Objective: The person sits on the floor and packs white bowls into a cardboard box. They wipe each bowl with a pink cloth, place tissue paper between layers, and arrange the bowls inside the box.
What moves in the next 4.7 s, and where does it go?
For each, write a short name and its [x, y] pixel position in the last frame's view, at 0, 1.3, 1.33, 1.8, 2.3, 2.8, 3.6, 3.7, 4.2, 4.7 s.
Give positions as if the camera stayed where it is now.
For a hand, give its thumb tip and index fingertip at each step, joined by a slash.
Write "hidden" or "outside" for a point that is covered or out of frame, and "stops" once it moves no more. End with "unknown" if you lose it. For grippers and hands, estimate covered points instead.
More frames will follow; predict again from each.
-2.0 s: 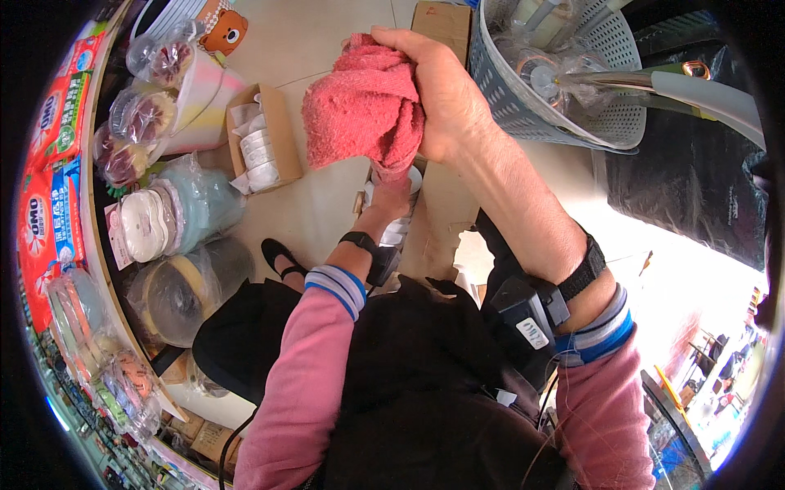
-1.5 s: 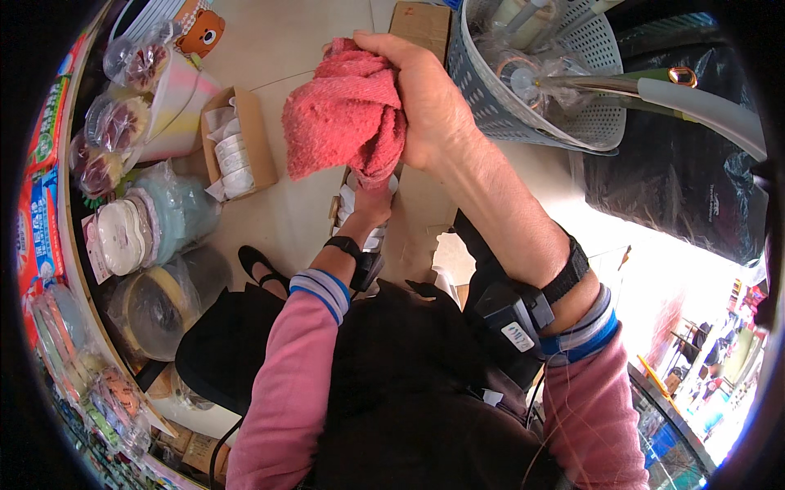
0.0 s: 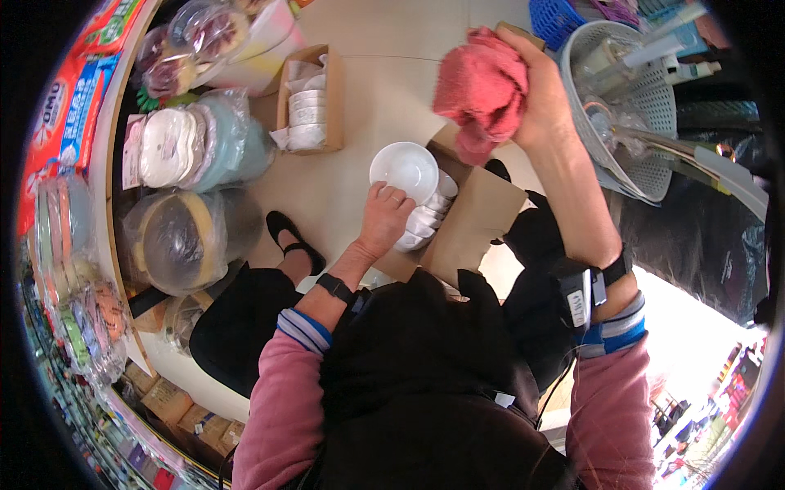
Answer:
pink cloth: [482, 89] [483, 107] [484, 104] [508, 106] [490, 102] [483, 96] [472, 102] [472, 104] [472, 108] [491, 106]
white bowl: [404, 173] [302, 185] stops
white bowl: [443, 186] [434, 180] [434, 181] [432, 181] [436, 173] [434, 167] [293, 187] stops
stack of white bowls with tissue paper: [430, 206] [430, 206] [430, 206] [430, 206] [430, 206] [430, 206] [430, 206] [430, 206] [430, 206] [422, 191]
left hand: [407, 208]/[409, 207] [441, 204]/[444, 197] [441, 203]/[442, 198] [445, 190]/[447, 184] [442, 186]/[443, 182] [430, 201]/[433, 197] [308, 204]/[309, 203] [309, 205]/[310, 203] [368, 179]/[361, 160] [424, 201]/[422, 197]
right hand: [505, 33]/[483, 34] [504, 44]/[483, 49] [507, 43]/[486, 48] [534, 46]/[511, 49] [513, 44]/[492, 48] [507, 38]/[484, 43] [478, 44]/[454, 51] [481, 46]/[454, 53] [486, 44]/[465, 51] [517, 46]/[495, 49]

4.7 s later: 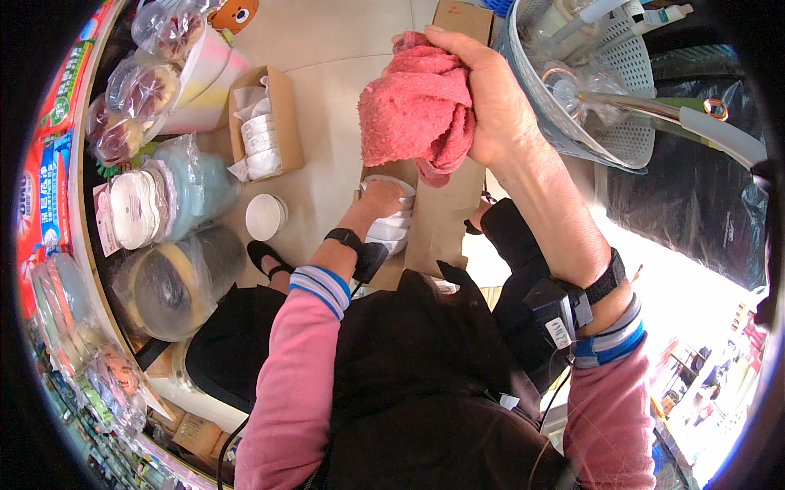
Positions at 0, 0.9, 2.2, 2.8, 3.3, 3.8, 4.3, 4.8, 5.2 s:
pink cloth: [418, 108] [417, 109] [397, 174] [395, 220] [402, 253] [400, 195] [399, 183] [421, 178] [429, 179]
stack of white bowls with tissue paper: [391, 194] [389, 194] [317, 124] [289, 133] [282, 203] [278, 226] [318, 201] [310, 197] [305, 193]
left hand: [395, 203]/[393, 198] [394, 208]/[391, 198] [328, 153]/[323, 152] [323, 243]/[296, 204] [264, 218]/[241, 170] [288, 243]/[286, 233] [323, 221]/[319, 214] [322, 223]/[316, 214] [317, 223]/[310, 219]
right hand: [434, 30]/[411, 40] [432, 33]/[409, 44] [371, 89]/[358, 131] [350, 151]/[337, 155] [334, 209]/[316, 141] [344, 116]/[340, 72] [365, 98]/[356, 78] [396, 88]/[381, 73] [403, 89]/[385, 79]

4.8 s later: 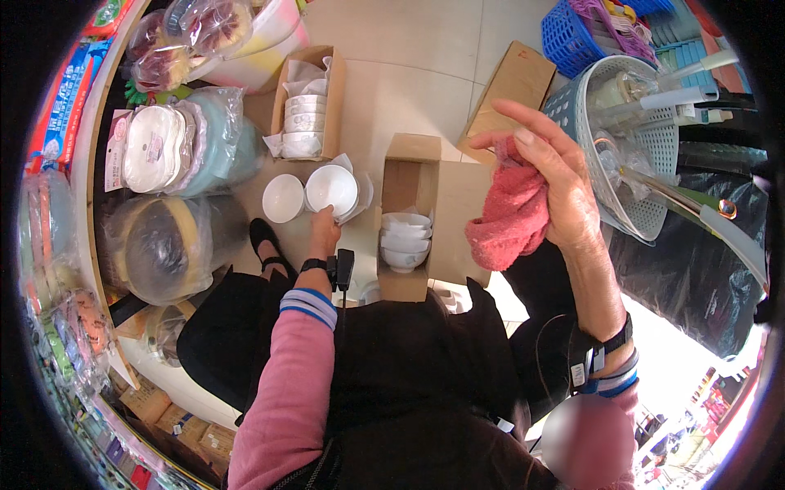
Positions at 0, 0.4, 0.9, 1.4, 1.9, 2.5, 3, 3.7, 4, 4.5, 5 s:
pink cloth: [509, 213] [518, 216] [510, 211] [506, 206] [505, 204] [501, 189] [477, 180] [468, 189] [471, 193] [480, 196] [499, 199]
stack of white bowls with tissue paper: [406, 227] [406, 227] [406, 227] [402, 236] [396, 233] [395, 186] [281, 232] [266, 240] stops
left hand: [335, 220]/[332, 210] [329, 219]/[322, 213] [364, 220]/[360, 210] [411, 231]/[416, 218] [405, 226]/[409, 217] [379, 182]/[385, 179] [268, 223]/[274, 223] [283, 236]/[276, 242] [290, 239]/[286, 241] [334, 229]/[328, 216] [409, 265]/[401, 245]
right hand: [520, 129]/[496, 105] [530, 134]/[502, 114] [524, 125]/[492, 110] [515, 125]/[485, 112] [510, 124]/[484, 115] [508, 112]/[482, 106] [476, 110]/[453, 107] [458, 118]/[440, 117] [462, 125]/[448, 124] [476, 121]/[457, 116] [497, 125]/[475, 119]

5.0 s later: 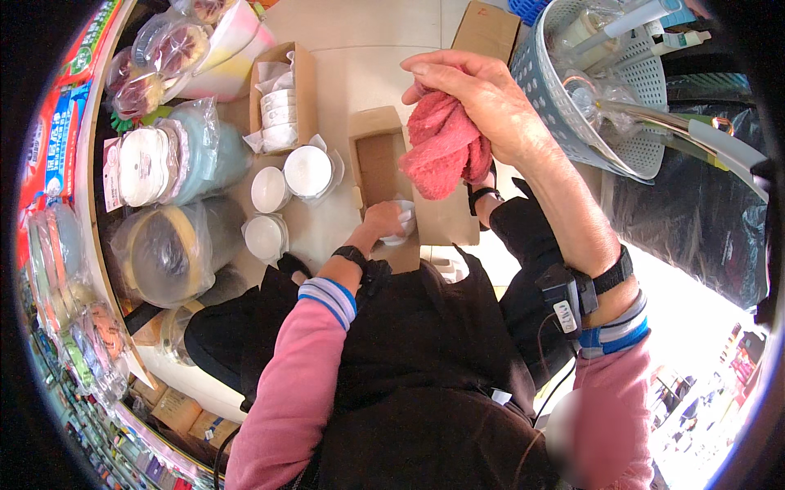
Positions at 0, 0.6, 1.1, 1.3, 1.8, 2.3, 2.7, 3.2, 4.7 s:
pink cloth: [444, 143] [431, 142] [432, 185] [452, 212] [436, 218] [494, 137] [490, 113] [487, 112] [588, 422]
cardboard box with hinged lid: [395, 184] [371, 169] [355, 213] [371, 218] [351, 216] [372, 95] [339, 81] [336, 63] [636, 337]
stack of white bowls with tissue paper: [396, 223] [373, 195] [340, 204] [332, 209] [270, 217] [315, 227] [309, 219] [304, 219] [384, 420]
left hand: [402, 238]/[393, 220] [376, 205]/[375, 194] [343, 211]/[342, 197] [334, 211]/[334, 200] [276, 222]/[277, 212] [329, 246]/[327, 242] [324, 237]/[324, 236] [330, 226]/[319, 221] [583, 339]/[581, 313]
right hand: [419, 69]/[405, 72] [403, 70]/[392, 70] [396, 146]/[410, 139] [410, 175]/[433, 181] [419, 187]/[424, 182] [476, 75]/[478, 70] [483, 43]/[486, 37] [485, 47]/[487, 41] [601, 394]/[595, 385]

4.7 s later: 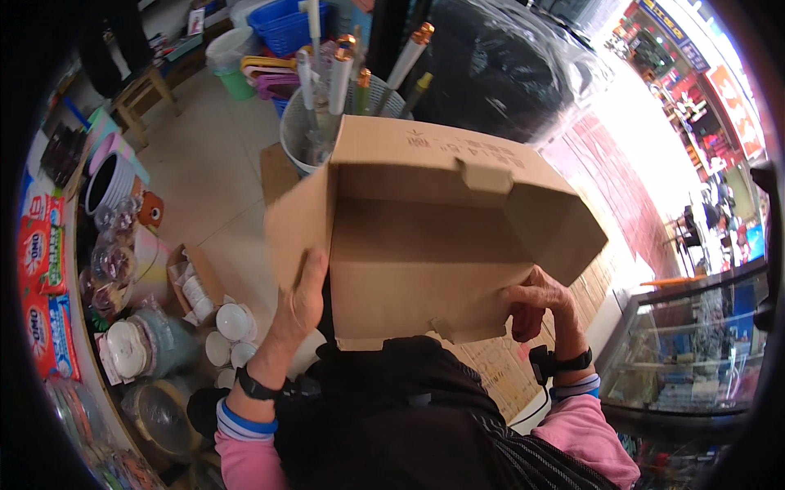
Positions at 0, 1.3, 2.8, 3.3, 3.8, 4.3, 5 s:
pink cloth: [527, 318] [580, 294] [546, 258] [491, 279] [456, 284] [496, 256] [489, 263]
cardboard box with hinged lid: [423, 227] [590, 236] [450, 248] [427, 236] [418, 238] [438, 240] [407, 249]
left hand: [313, 252]/[324, 248] [428, 195]/[428, 171] [402, 209]/[403, 208] [383, 220]/[379, 223] [389, 226]/[382, 229] [422, 221]/[394, 161] [358, 197]/[334, 179]
right hand: [501, 290]/[495, 291] [592, 271]/[603, 267] [521, 234]/[518, 230] [470, 238]/[482, 254] [439, 244]/[433, 239] [469, 228]/[461, 221] [453, 244]/[434, 226]

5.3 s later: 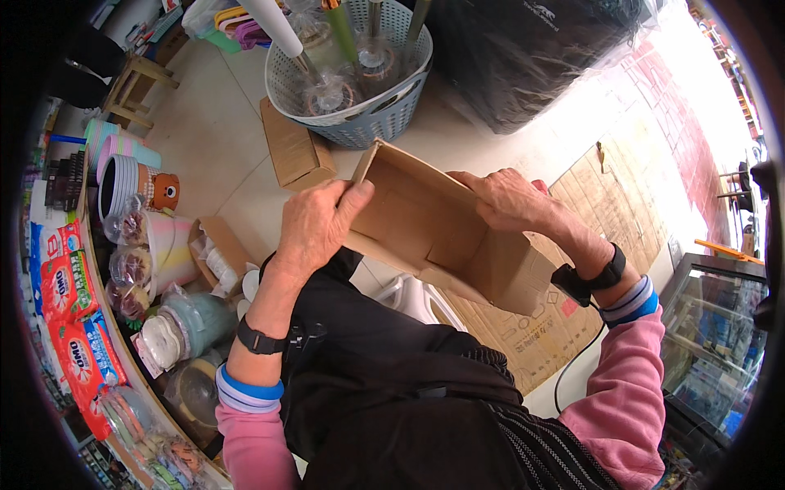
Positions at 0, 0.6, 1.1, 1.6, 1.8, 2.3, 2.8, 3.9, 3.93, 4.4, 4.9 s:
pink cloth: [537, 190] [523, 197] [530, 188] [434, 239] [390, 214] [402, 230] [393, 220] [459, 253] [458, 251] [500, 230] [502, 255]
cardboard box with hinged lid: [432, 223] [422, 213] [425, 202] [444, 207] [458, 223] [453, 227] [460, 204] [425, 193] [428, 194] [518, 186] [525, 226]
left hand: [369, 196]/[346, 189] [334, 199]/[328, 204] [344, 195]/[338, 197] [361, 212]/[358, 212] [372, 226]/[369, 227] [370, 219]/[366, 215] [366, 216]/[367, 205] [344, 208]/[345, 181] [347, 206]/[349, 177] [390, 216]/[394, 170] [374, 204]/[374, 186]
right hand: [485, 201]/[457, 173] [539, 152]/[525, 158] [577, 157]/[547, 156] [426, 234]/[421, 209] [401, 229]/[391, 215] [434, 255]/[433, 248] [391, 219]/[384, 202] [476, 193]/[460, 214] [477, 193]/[454, 213] [527, 202]/[509, 203] [521, 249]/[511, 243]

